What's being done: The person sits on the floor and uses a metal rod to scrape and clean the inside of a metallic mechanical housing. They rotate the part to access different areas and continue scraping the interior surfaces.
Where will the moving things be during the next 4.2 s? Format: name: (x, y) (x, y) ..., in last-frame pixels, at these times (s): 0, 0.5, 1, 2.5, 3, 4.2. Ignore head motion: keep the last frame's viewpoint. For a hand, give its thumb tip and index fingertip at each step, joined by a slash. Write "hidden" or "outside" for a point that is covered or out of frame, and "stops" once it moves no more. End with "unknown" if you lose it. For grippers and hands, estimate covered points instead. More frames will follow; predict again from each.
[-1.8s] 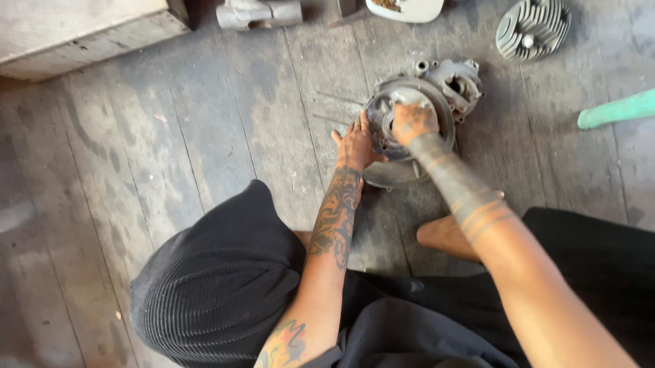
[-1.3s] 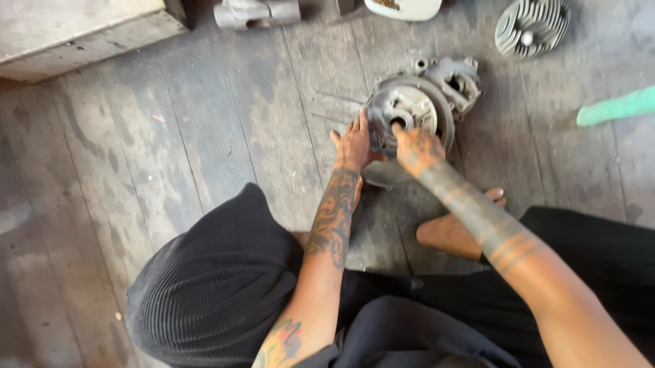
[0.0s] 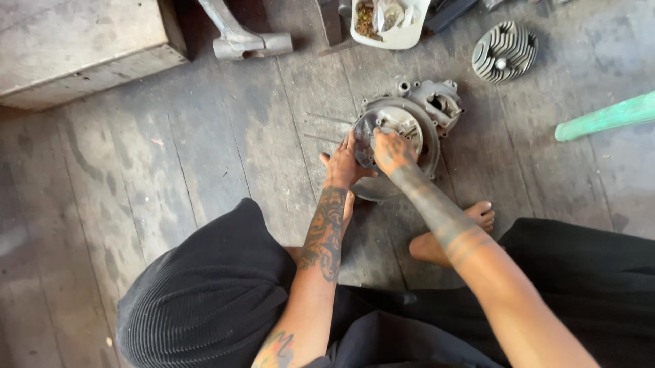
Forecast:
small wire brush with dark handle: (377, 128) (370, 156) (380, 123) (395, 121) (392, 114) (390, 114)
left hand: (375, 175)/(351, 131) (370, 169)/(351, 130) (376, 176)/(350, 131) (376, 175)/(350, 130) (378, 172)/(351, 128) (367, 161)/(353, 123)
right hand: (374, 132)/(379, 131) (370, 173)/(370, 157) (374, 130)/(376, 134) (406, 127)/(404, 125) (398, 124)/(397, 119) (394, 131)/(394, 124)

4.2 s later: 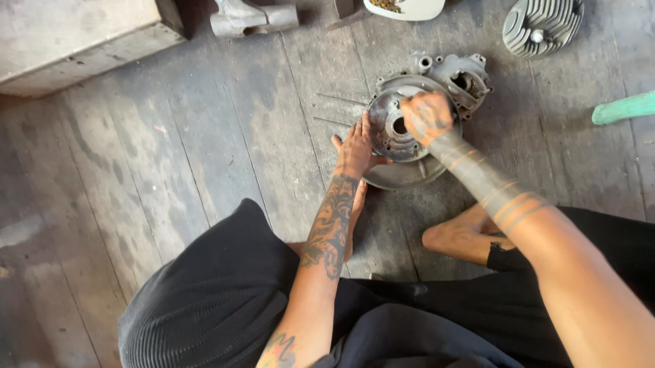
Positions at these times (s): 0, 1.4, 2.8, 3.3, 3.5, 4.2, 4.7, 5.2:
grey metal engine crankcase housing: (419, 119) (419, 117) (420, 122) (394, 115) (383, 117) (390, 117) (384, 117) (386, 123)
small wire brush with dark handle: (405, 97) (432, 125) (415, 153) (476, 164) (471, 145) (426, 132) (405, 100) (422, 119)
left hand: (380, 151)/(365, 109) (388, 160)/(363, 110) (391, 165)/(367, 111) (404, 167)/(349, 138) (409, 159)/(347, 153) (359, 126)/(331, 119) (374, 118)/(327, 94) (373, 125)/(330, 97)
right hand: (409, 116)/(410, 108) (448, 140)/(439, 130) (411, 164)/(420, 166) (491, 185)/(478, 167) (484, 173)/(473, 148) (433, 156)/(426, 138) (417, 116)/(421, 113) (427, 141)/(421, 124)

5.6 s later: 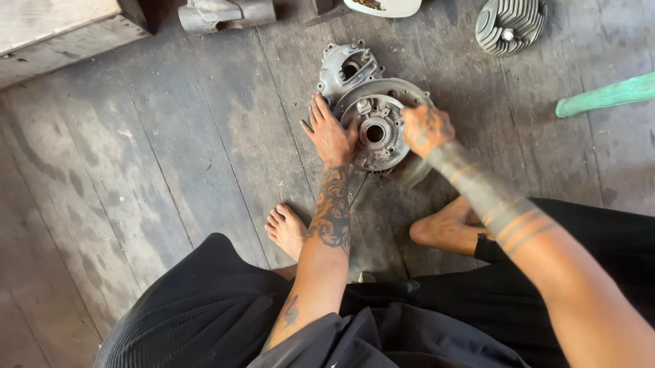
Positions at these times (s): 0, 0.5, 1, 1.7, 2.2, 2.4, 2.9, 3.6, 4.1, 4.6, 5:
small wire brush with dark handle: (399, 106) (403, 117) (398, 120) (407, 135) (397, 163) (405, 161) (407, 137) (410, 139) stops
right hand: (407, 138)/(402, 123) (405, 118)/(402, 119) (401, 140)/(401, 123) (402, 156)/(410, 138) (396, 186)/(396, 179) (418, 169)/(416, 159) (417, 140)/(409, 138) (422, 138)/(421, 132) (415, 138)/(419, 131) (422, 133)/(428, 128) (428, 137)/(426, 130)

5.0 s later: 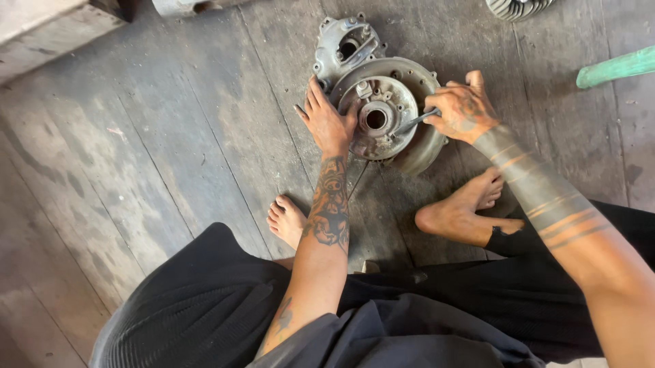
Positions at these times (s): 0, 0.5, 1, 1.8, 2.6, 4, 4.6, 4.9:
grey metal engine crankcase housing: (376, 102) (374, 102) (376, 105) (359, 124) (349, 139) (343, 130) stops
small wire brush with dark handle: (414, 122) (413, 121) (418, 119) (475, 125) (415, 151) (387, 137) stops
left hand: (360, 106)/(311, 78) (360, 106)/(311, 78) (360, 108)/(312, 80) (331, 144)/(291, 157) (383, 160)/(336, 119) (368, 162)/(328, 115) stops
right hand: (429, 120)/(427, 112) (423, 121)/(419, 111) (424, 119)/(424, 112) (485, 138)/(491, 131) (426, 174)/(422, 148) (397, 164)/(388, 140) (404, 167)/(396, 143) (397, 160)/(389, 137)

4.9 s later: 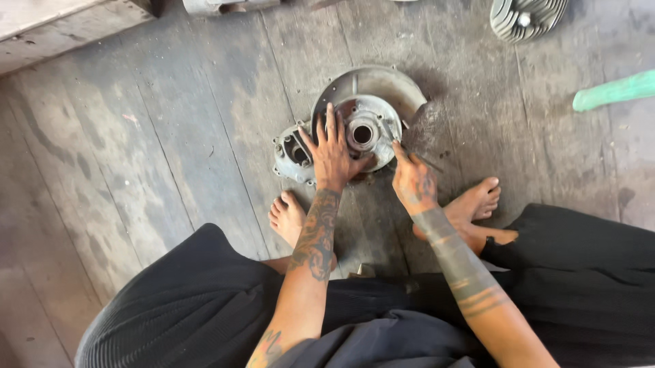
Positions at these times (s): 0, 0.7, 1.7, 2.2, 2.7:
grey metal engine crankcase housing: (352, 128) (352, 124) (350, 117) stops
small wire brush with dark handle: (392, 137) (388, 120) (380, 123) (381, 125) (377, 121)
right hand: (400, 157)/(395, 134) (395, 146)/(388, 123) (389, 153)/(382, 128) (393, 155)/(386, 134) (386, 150)/(378, 124)

